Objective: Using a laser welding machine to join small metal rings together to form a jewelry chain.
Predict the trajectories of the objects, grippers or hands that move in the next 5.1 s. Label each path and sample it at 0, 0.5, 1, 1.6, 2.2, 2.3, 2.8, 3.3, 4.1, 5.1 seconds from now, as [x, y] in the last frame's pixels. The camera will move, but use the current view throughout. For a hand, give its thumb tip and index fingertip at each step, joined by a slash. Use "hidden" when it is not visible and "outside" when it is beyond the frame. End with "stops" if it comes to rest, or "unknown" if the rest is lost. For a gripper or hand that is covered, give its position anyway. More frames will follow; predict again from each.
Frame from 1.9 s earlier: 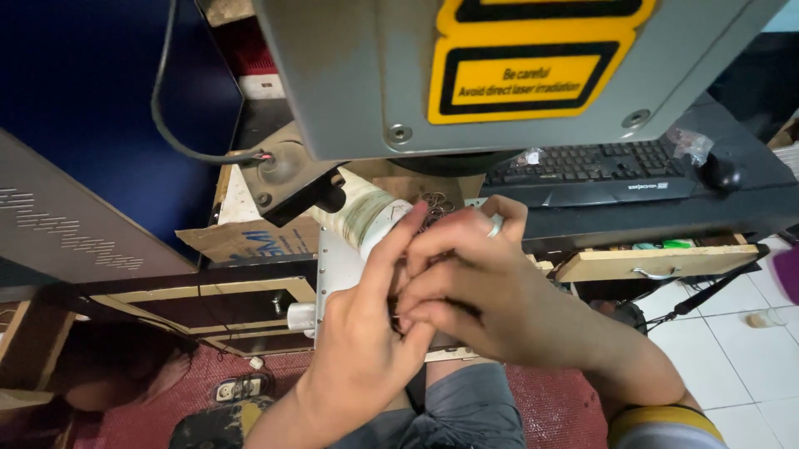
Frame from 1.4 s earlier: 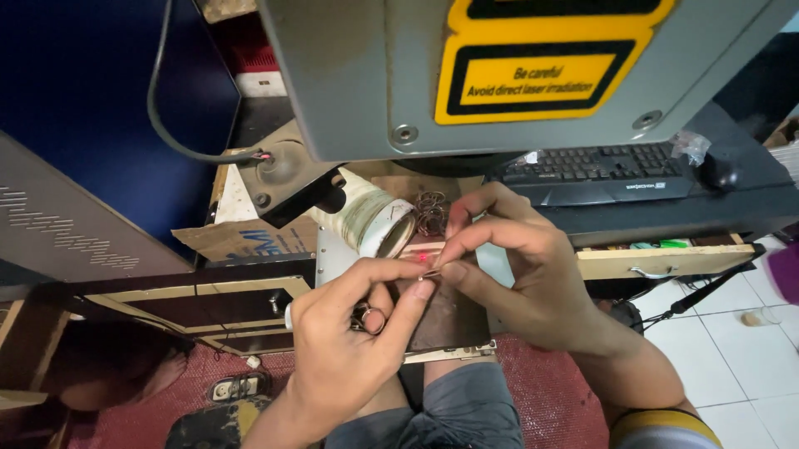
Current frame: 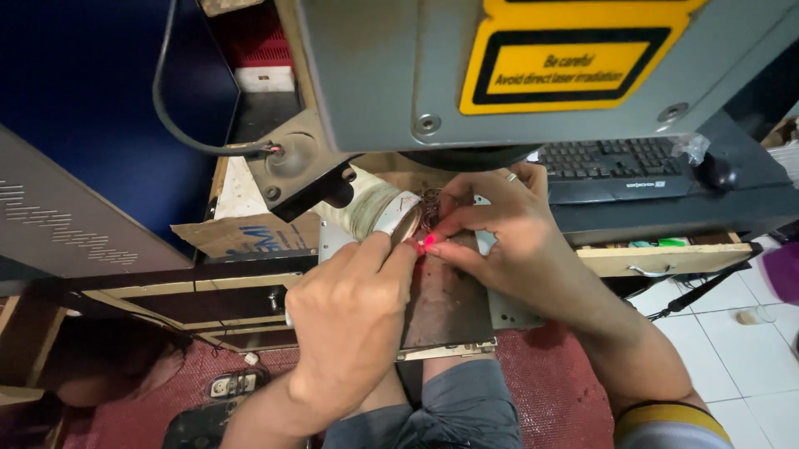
bunch of small metal rings: hidden hidden [319, 318] [318, 314] [317, 311] [316, 312] [308, 317] [315, 323] [364, 323] [404, 314]
brown rectangular metal plate: [443, 277] [443, 277] [431, 261] [433, 263] [438, 268] stops
left hand: [404, 240]/[398, 271] [362, 285]/[358, 285] [368, 292]/[371, 283] [370, 292]/[370, 279] [356, 276]/[362, 267] [353, 276]/[361, 266] [340, 278]/[342, 274] [346, 283]/[347, 278] [403, 293]/[405, 284] [423, 309]/[437, 219]
right hand: [427, 245]/[443, 240] [479, 308]/[482, 209] [491, 327]/[472, 224] [489, 326]/[474, 223] [518, 214]/[568, 165] [520, 214]/[568, 169] [556, 187]/[588, 167] [487, 232]/[481, 215] [432, 191]/[440, 186] [432, 309]/[417, 320]

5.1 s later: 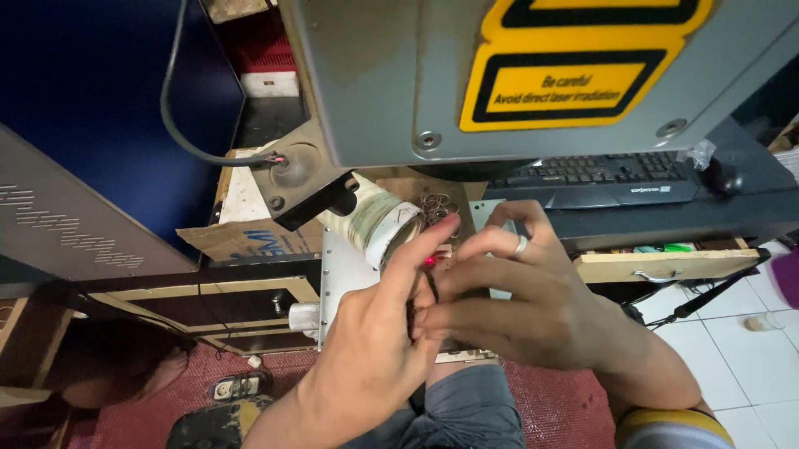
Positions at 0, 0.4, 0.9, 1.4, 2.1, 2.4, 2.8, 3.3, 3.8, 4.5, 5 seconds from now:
bunch of small metal rings: [411, 319] hidden hidden hidden [325, 329] [322, 324] [316, 320] [317, 313] [302, 317] [335, 318] [361, 318]
small metal ring: hidden [443, 284] [430, 266] [429, 253] [431, 257] [431, 257] [431, 257] [431, 257] [431, 257] [423, 255] hidden
left hand: [430, 314]/[444, 225] [452, 301]/[443, 274] [422, 280]/[414, 250] [399, 243]/[394, 295] [375, 304]/[378, 290] [378, 304]/[381, 287] [368, 296]/[371, 275] [361, 284]/[367, 263] [340, 280]/[350, 260] [397, 285]/[407, 245] [409, 288]/[408, 238]
right hand: [439, 315]/[424, 326] [460, 283]/[459, 271] [445, 261]/[445, 254] [440, 251]/[446, 242] [500, 330]/[477, 232] [499, 331]/[476, 228] [545, 207]/[546, 166] [525, 222]/[579, 172] [554, 195]/[596, 163] [425, 257]/[444, 248] [437, 197]/[447, 190]

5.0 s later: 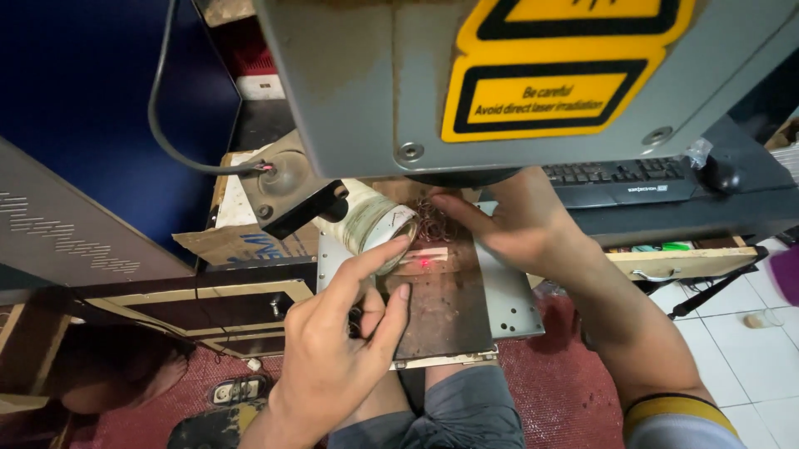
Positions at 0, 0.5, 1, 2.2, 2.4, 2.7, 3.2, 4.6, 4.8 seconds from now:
bunch of small metal rings: [356, 322] [392, 322] [397, 323] [348, 315] [350, 319] hidden hidden [314, 324] [314, 324]
small metal ring: hidden hidden [405, 316] [434, 298] [431, 289] [420, 265] [425, 259] stops
left hand: [404, 291]/[402, 241] [442, 312]/[426, 228] [423, 304]/[433, 231] [427, 298]/[424, 294] [428, 295]/[422, 287] [397, 277]/[396, 261] [399, 252]/[400, 276] [375, 306]/[376, 290] [376, 307]/[375, 288]
right hand: [432, 199]/[442, 192] [422, 332]/[430, 311] [415, 308]/[424, 310] [443, 297]/[444, 295] [435, 296]/[444, 289] [437, 262]/[437, 262] [434, 258]/[440, 249] [493, 331]/[474, 229] [496, 331]/[475, 232]

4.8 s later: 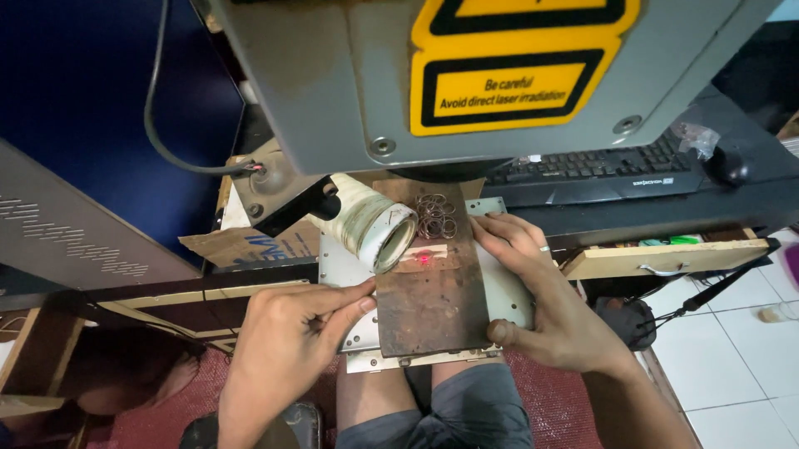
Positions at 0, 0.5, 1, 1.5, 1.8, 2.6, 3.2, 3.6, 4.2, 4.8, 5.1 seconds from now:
bunch of small metal rings: [312, 326] [313, 324] [310, 316] [302, 321] [293, 322] [352, 323] [350, 326] [349, 328] [383, 331] [391, 328] [359, 334]
left hand: [374, 308]/[372, 289] [369, 305]/[369, 283] [359, 296]/[351, 279] [345, 293]/[341, 279] [332, 289]/[324, 267] [395, 287]/[404, 264] [390, 291]/[398, 263] [388, 293]/[398, 263] [404, 324]/[383, 217] [417, 308]/[425, 236] [438, 316]/[419, 273]
right hand: [492, 330]/[470, 231] [522, 204]/[547, 157] [509, 217]/[564, 171] [523, 205]/[579, 162] [561, 178]/[566, 172] [430, 245]/[432, 236] [424, 256]/[433, 238] [425, 194]/[432, 197] [415, 308]/[389, 322] [407, 305]/[413, 314] [442, 281]/[437, 288]

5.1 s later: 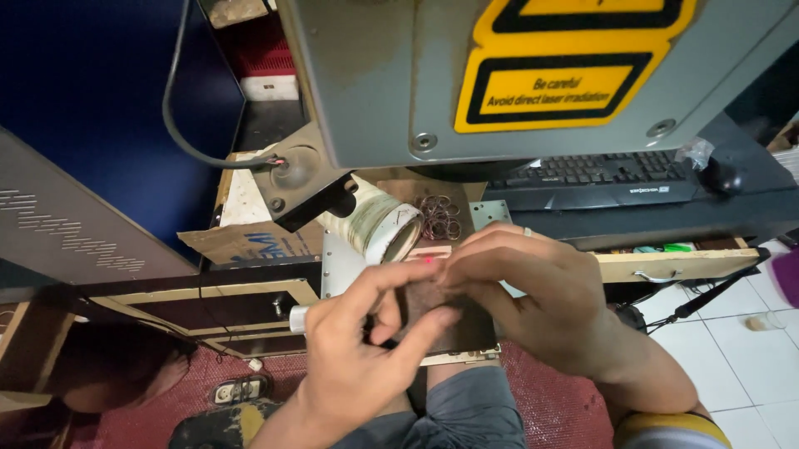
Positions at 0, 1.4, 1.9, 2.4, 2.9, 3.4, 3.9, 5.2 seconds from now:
bunch of small metal rings: [368, 327] [349, 314] [363, 312] [348, 315] [333, 317] [319, 320] stops
small metal ring: hidden [428, 287] [426, 266] [426, 253] stops
left hand: [447, 310]/[430, 266] [420, 296]/[420, 290] [405, 273]/[409, 258] [411, 245]/[398, 283] [431, 266]/[414, 264] [378, 305]/[379, 279] stops
right hand: [453, 275]/[448, 282] [448, 291]/[426, 296] [436, 260]/[440, 256] [435, 251]/[444, 243] [444, 255]/[445, 217] [493, 335]/[475, 227] [496, 334]/[476, 225] [501, 333]/[475, 223]

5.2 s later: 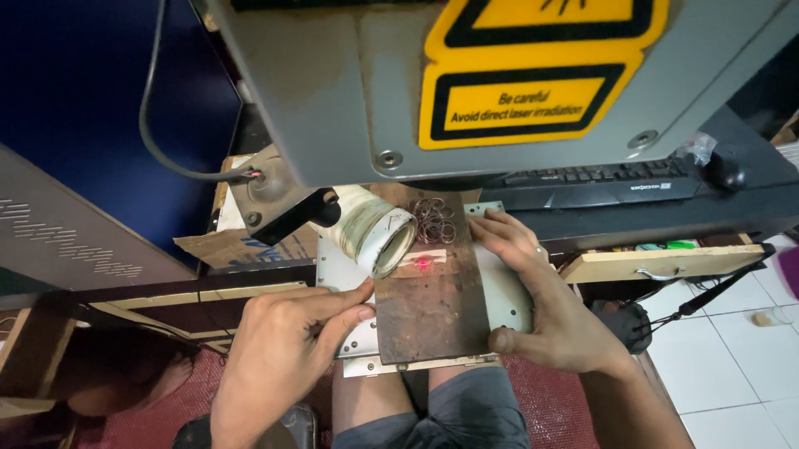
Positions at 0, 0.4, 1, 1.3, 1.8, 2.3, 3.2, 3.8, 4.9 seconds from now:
bunch of small metal rings: [313, 331] [314, 329] [311, 329] [312, 327] [308, 327] [323, 327] [355, 326] [401, 334] hidden
left hand: [372, 314]/[373, 285] [374, 315]/[373, 286] [356, 296]/[360, 271] [353, 294]/[358, 272] [348, 294]/[355, 271] [343, 288]/[346, 271] [405, 310]/[400, 243] [406, 329]/[438, 232] [421, 291]/[423, 283]
right hand: [495, 345]/[469, 230] [493, 342]/[468, 227] [510, 224]/[558, 172] [513, 226]/[557, 185] [511, 225]/[557, 186] [503, 244]/[508, 234] [445, 196]/[444, 164] [411, 318]/[410, 312] [442, 296]/[444, 292]

